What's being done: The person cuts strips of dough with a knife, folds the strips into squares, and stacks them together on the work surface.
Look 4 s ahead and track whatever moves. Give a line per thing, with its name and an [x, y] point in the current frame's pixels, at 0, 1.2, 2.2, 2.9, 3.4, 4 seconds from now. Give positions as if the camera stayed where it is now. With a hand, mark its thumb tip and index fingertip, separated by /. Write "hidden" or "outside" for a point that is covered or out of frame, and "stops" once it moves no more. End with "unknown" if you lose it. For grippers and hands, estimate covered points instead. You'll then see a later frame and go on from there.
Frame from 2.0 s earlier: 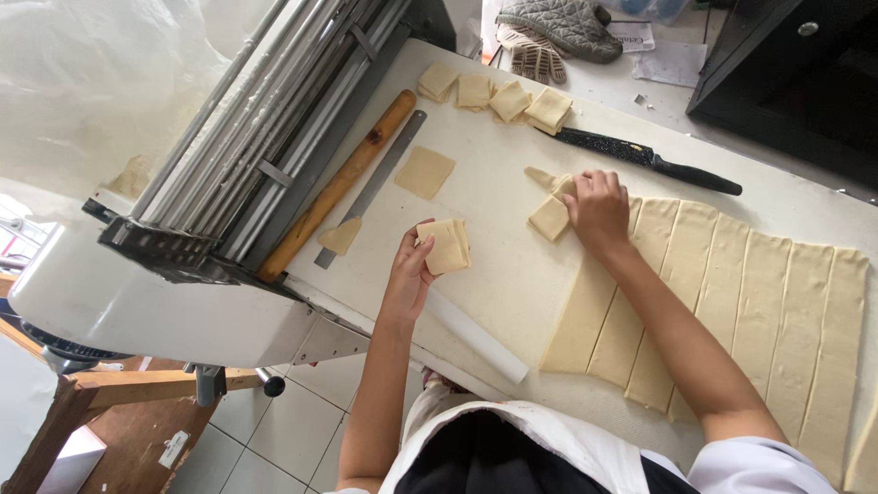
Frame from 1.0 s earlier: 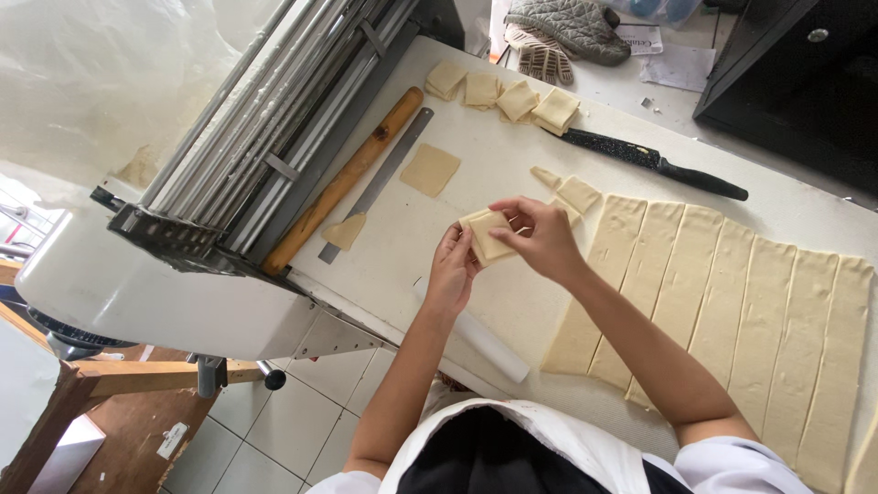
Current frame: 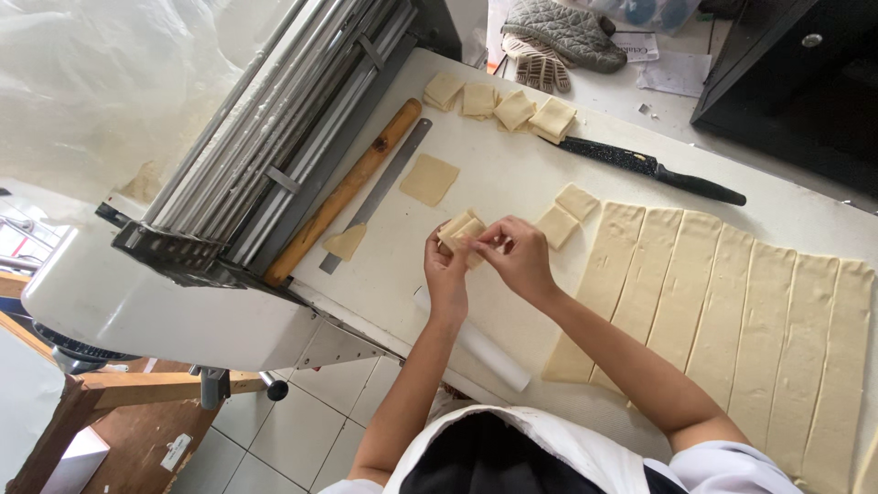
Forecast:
stack of dough squares: [461, 233] [518, 252] [597, 149] [590, 153] stops
layered dough square: [556, 226] [556, 226] [556, 226] [554, 240] [529, 212] [565, 212]
small dough square: [576, 202] [576, 202] [576, 202] [572, 223] [595, 240] hidden
left hand: [462, 237]/[453, 224] [524, 246]/[517, 217] [491, 203]/[497, 200] [557, 247]/[548, 222] [530, 214]/[530, 208] [549, 185]/[569, 191]
right hand: [474, 244]/[483, 239] [517, 263]/[520, 237] [596, 142]/[617, 154] [569, 226]/[583, 204] [572, 235]/[580, 227] [561, 207]/[601, 170]

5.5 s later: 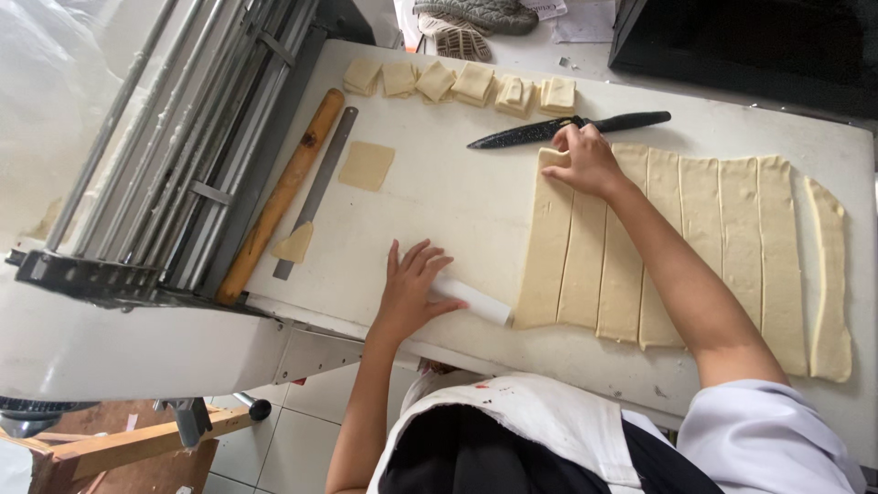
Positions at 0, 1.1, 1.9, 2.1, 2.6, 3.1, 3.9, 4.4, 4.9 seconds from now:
long layered dough strip: [546, 240] [585, 245] [680, 244] [646, 248] [620, 244] [636, 274] [482, 210] [465, 211] [471, 210]
left hand: [465, 306]/[449, 261] [590, 323]/[595, 335] [672, 335]/[678, 326] [664, 305]/[671, 297] [630, 321]/[617, 334] [589, 292]/[568, 245] [436, 229]/[421, 206] [399, 240]/[406, 206] [397, 242]/[392, 200]
right hand: [544, 171]/[558, 148] [579, 171]/[587, 150] [719, 183]/[726, 159] [650, 156]/[647, 144] [609, 170]/[625, 146] [618, 213]/[641, 189] [536, 166]/[555, 173] [512, 213]/[522, 182] [549, 222]/[530, 176]

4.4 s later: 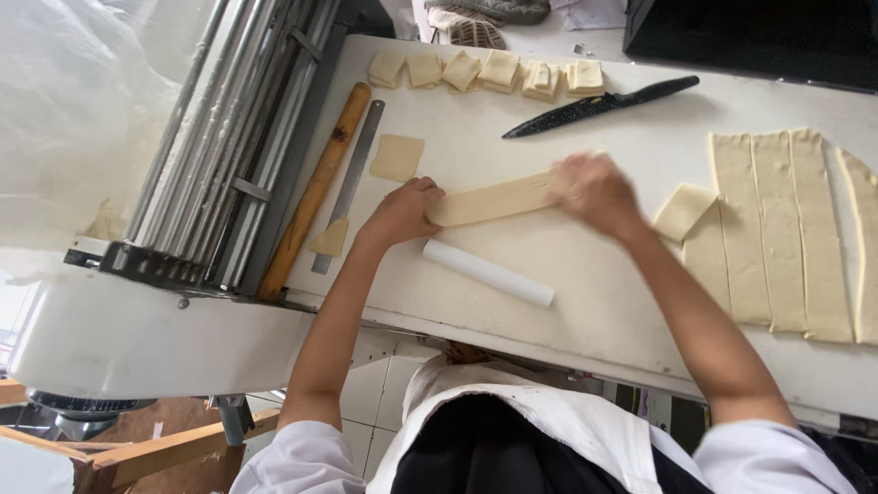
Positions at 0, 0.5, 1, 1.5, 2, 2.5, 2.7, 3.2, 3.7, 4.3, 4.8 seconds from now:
black kitchen knife: [601, 106] [601, 106] [611, 120] [481, 248] [446, 219] [456, 240] [449, 240] [441, 241] [444, 242] [528, 258] [521, 251]
white plastic roller: [488, 273] [488, 273] [488, 273] [488, 273] [365, 231] [359, 226] stops
long layered dough strip: [501, 200] [501, 200] [515, 196] [545, 190] stops
left hand: [436, 231]/[442, 197] [434, 233]/[427, 191] [444, 221]/[417, 183] [420, 219]/[403, 171] [377, 267]/[362, 238] [430, 226]/[430, 185] [434, 231]/[431, 187] [434, 228]/[432, 192] [428, 234]/[427, 186] [432, 230]/[416, 186] [443, 240]/[419, 196]
right hand: [550, 200]/[558, 169] [586, 209]/[565, 164] [661, 118]/[650, 107] [496, 310]/[504, 284] [432, 260]/[438, 273] [453, 281]/[465, 245] [449, 282]/[458, 246] [440, 291]/[448, 248] [449, 290]/[455, 249] [529, 287]/[540, 247] [524, 284]/[528, 245]

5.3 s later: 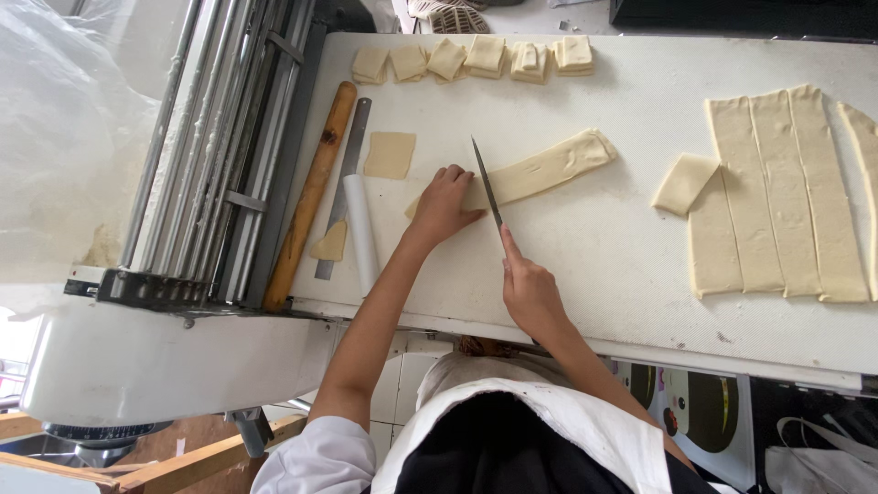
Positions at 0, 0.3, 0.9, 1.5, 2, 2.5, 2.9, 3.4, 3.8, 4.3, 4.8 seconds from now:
black kitchen knife: [497, 220] [496, 217] [532, 229] [543, 200] [560, 226] [599, 189] [593, 184] [636, 273] [586, 278] stops
stack of dough squares: [413, 210] [413, 210] [413, 210] [413, 210] [413, 210] [413, 210] [413, 210] [424, 207] [433, 204] [426, 212] [404, 224]
left hand: [481, 217]/[470, 178] [485, 214]/[472, 177] [501, 223]/[482, 157] [531, 200]/[516, 163] [532, 210]/[515, 157] [578, 185]/[562, 148] [580, 183]/[565, 149] [471, 157]/[450, 134] [426, 207]/[410, 198] [423, 215]/[414, 201] [394, 224]/[380, 207]
right hand: [502, 265]/[506, 226] [504, 267]/[506, 227] [543, 274]/[549, 230] [555, 238]/[555, 201] [579, 264]/[575, 222] [612, 216]/[611, 178] [608, 213]/[604, 172] [666, 308]/[653, 270] [521, 233]/[511, 204] [467, 216]/[450, 187] [440, 211]/[418, 175]

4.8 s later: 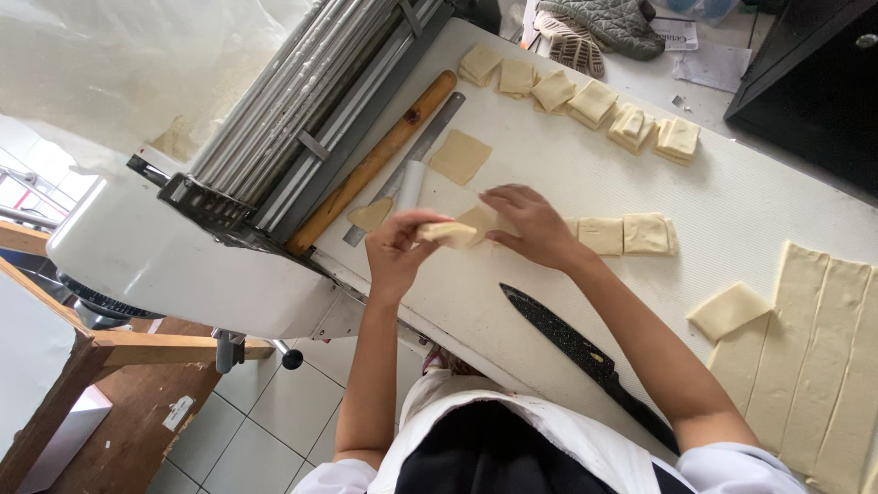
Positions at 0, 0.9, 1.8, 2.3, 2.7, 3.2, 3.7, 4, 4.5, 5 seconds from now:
stack of dough squares: [447, 233] [463, 235] [503, 241] [589, 220] [725, 163] [721, 167] [717, 170] [717, 170] [717, 170] [733, 158]
left hand: [443, 236]/[438, 216] [437, 232]/[452, 228] [481, 222]/[489, 215] [591, 215]/[576, 194] [537, 205]/[531, 188] [503, 214]/[499, 198] [485, 216]/[481, 203] [485, 216]/[481, 202] [495, 222]/[490, 205] [488, 222]/[484, 207]
right hand: [488, 240]/[484, 197] [455, 223]/[451, 210] [514, 243]/[513, 224] [582, 224]/[577, 196] [743, 150]/[755, 141] [665, 168]/[679, 124] [685, 141]/[690, 138] [695, 133]/[694, 133] [689, 148]/[701, 130] [756, 143]/[752, 137]

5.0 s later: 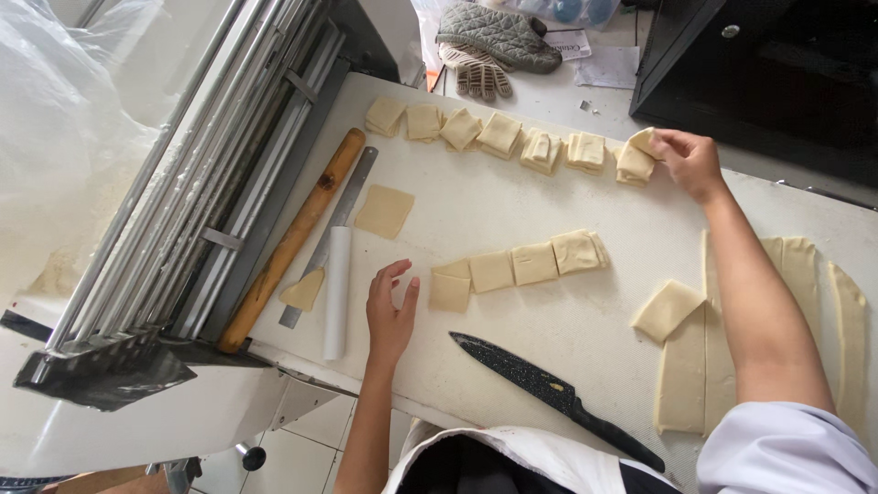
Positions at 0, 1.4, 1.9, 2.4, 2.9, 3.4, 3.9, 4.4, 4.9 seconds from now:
stack of dough squares: [637, 158] [620, 176] stops
stack of dough squares: [450, 288] [457, 289] [452, 282] [449, 303] [444, 296] [469, 294] [475, 290] [669, 172] [666, 178]
layered dough square: [491, 270] [485, 276] [487, 280] [484, 290] [481, 317] hidden hidden hidden hidden
left hand: [415, 279]/[408, 263] [452, 306]/[447, 275] [451, 281]/[450, 264] [452, 305]/[455, 297] [444, 290]/[444, 282] [438, 284]/[468, 285] [478, 313]/[434, 252] [428, 288]/[414, 259] [418, 310]/[407, 282]
right hand: [654, 140]/[650, 134] [490, 285]/[478, 254] [490, 281]/[484, 260] [483, 310]/[487, 301] [486, 310]/[478, 295] [461, 277]/[461, 272] [481, 283]/[464, 263] [675, 165]/[684, 159] [622, 182]/[653, 150]

